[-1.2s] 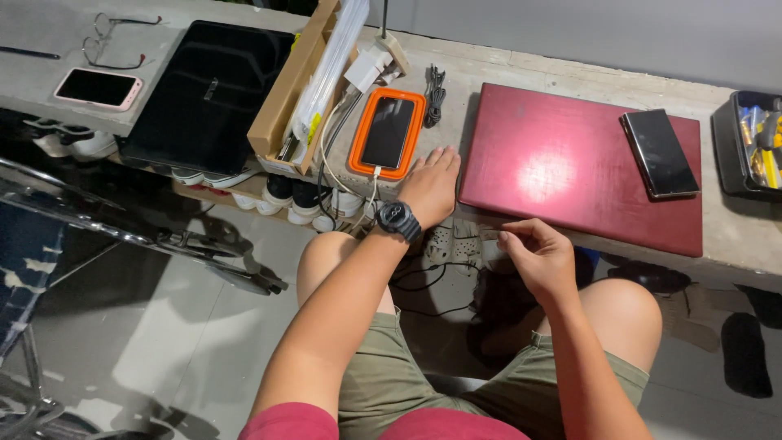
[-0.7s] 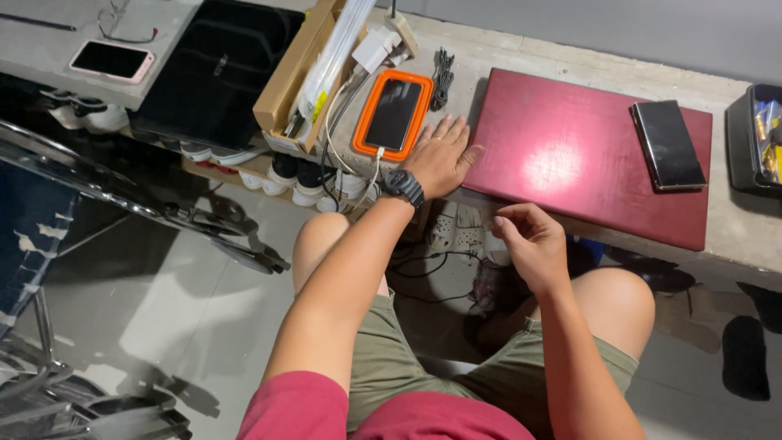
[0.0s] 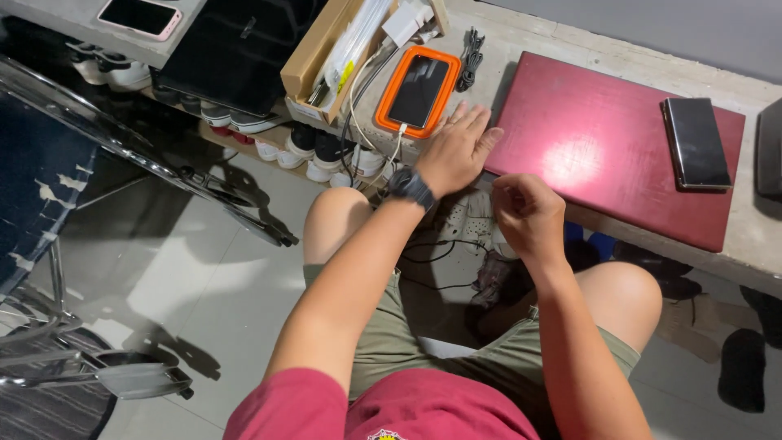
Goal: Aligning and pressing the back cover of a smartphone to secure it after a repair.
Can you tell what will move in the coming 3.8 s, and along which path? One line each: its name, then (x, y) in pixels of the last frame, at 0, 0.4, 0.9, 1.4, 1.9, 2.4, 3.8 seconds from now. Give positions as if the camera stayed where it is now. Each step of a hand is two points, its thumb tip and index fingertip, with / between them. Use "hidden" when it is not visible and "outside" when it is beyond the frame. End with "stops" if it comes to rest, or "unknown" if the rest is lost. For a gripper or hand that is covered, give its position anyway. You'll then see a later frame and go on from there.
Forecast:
black smartphone without a case: (696, 143) (696, 143) (696, 143) (694, 136) (601, 110) (435, 79) (429, 76)
left hand: (502, 138)/(491, 114) (487, 196)/(466, 224) (495, 192)/(498, 182) (501, 198)/(503, 192) (504, 192)/(508, 187) (401, 120)/(407, 110) (408, 132)/(418, 120)
right hand: (502, 191)/(495, 182) (506, 197)/(500, 189) (649, 170)/(667, 152) (670, 158)/(721, 136) (585, 140)/(633, 108) (427, 106)/(458, 84) (430, 84)/(460, 80)

